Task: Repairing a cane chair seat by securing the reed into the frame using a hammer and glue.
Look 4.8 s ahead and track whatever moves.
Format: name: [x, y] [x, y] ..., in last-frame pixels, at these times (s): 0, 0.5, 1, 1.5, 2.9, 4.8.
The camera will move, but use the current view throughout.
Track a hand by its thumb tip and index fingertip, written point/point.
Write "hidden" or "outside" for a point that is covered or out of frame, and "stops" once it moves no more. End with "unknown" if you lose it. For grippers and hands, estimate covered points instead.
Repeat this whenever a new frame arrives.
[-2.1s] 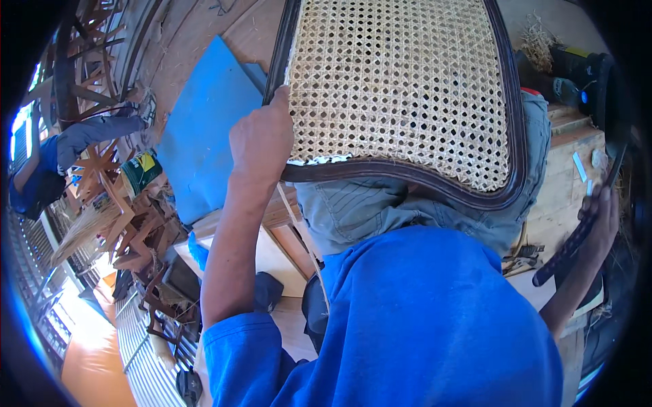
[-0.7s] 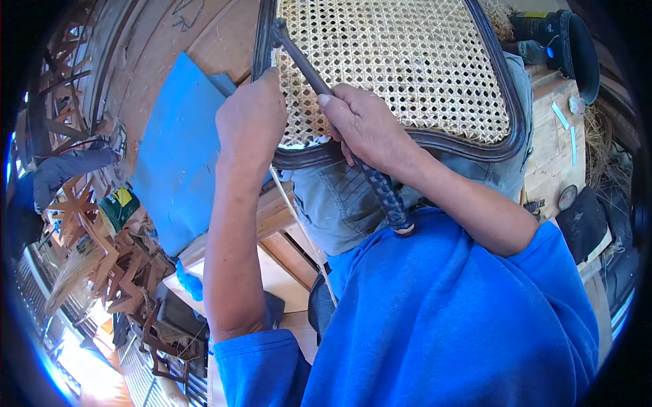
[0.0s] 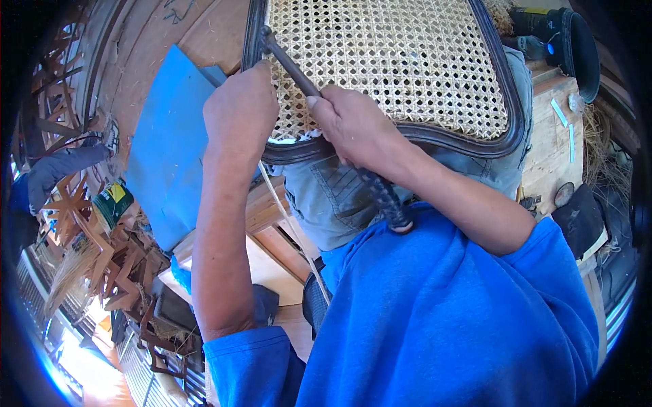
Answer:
hammer with black wrapped handle: [333, 120] [345, 112] [337, 102] [341, 108] [342, 143] [344, 133]
long thin pale reed strip: [269, 184] [269, 183] [265, 183] [272, 186] [279, 197] [279, 199]
left hand: [260, 85]/[260, 83] [261, 85]/[261, 80] [261, 83]/[261, 78] [256, 111]/[252, 93] [253, 123]/[254, 100] [255, 122]/[258, 100]
right hand: [312, 99]/[327, 121] [323, 86]/[335, 114] [312, 75]/[329, 98] [310, 81]/[329, 104] [319, 127]/[337, 146] [318, 113]/[337, 134]

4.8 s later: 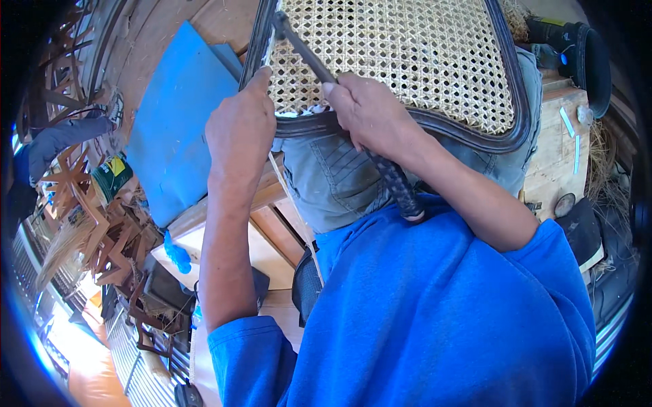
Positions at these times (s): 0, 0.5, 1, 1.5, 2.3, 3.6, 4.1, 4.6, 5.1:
hammer with black wrapped handle: [349, 110] [350, 103] [346, 119] [359, 103] [405, 83] [360, 117] [355, 118] [354, 122] [352, 128]
woven cane chair seat with dark frame: [387, 44] [388, 42] [387, 43] [390, 37] [403, 40] [390, 46] stops
long thin pale reed strip: [277, 171] [277, 169] [277, 169] [276, 169] [271, 148] [293, 187] [296, 201] stops
left hand: [260, 93]/[266, 72] [262, 93]/[265, 72] [261, 92]/[265, 71] [262, 92]/[265, 75] [294, 26]/[267, 8] [261, 121]/[255, 97] [261, 125]/[255, 98] stops
right hand: [325, 87]/[342, 111] [330, 85]/[343, 108] [324, 96]/[342, 115] [340, 83]/[356, 109] [388, 60]/[394, 86] [336, 114]/[351, 121] [332, 114]/[348, 121] [332, 117]/[349, 124] [329, 124]/[345, 128]

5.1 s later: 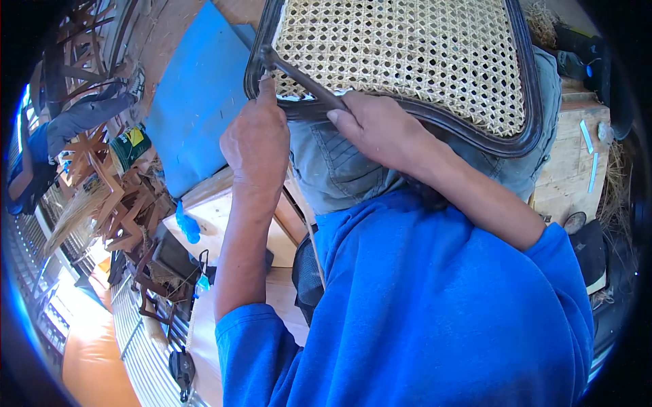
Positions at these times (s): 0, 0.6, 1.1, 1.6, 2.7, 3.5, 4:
hammer with black wrapped handle: [357, 118] [359, 117] [371, 99] [356, 97] [357, 102] [362, 79] [361, 76]
long thin pale reed strip: [292, 183] [285, 156] [281, 156] [284, 156] [283, 149] [281, 143] [279, 141]
left hand: [273, 110]/[266, 84] [259, 96]/[245, 84] [272, 56]/[277, 59] [274, 56]/[278, 62] [274, 53]/[277, 64] [283, 38]/[282, 54] [280, 40]/[279, 58]
right hand: [333, 113]/[350, 118] [335, 110]/[356, 118] [350, 86]/[369, 103] [334, 89]/[354, 99] [336, 92]/[357, 101] [340, 66]/[360, 79] [340, 71]/[361, 84]

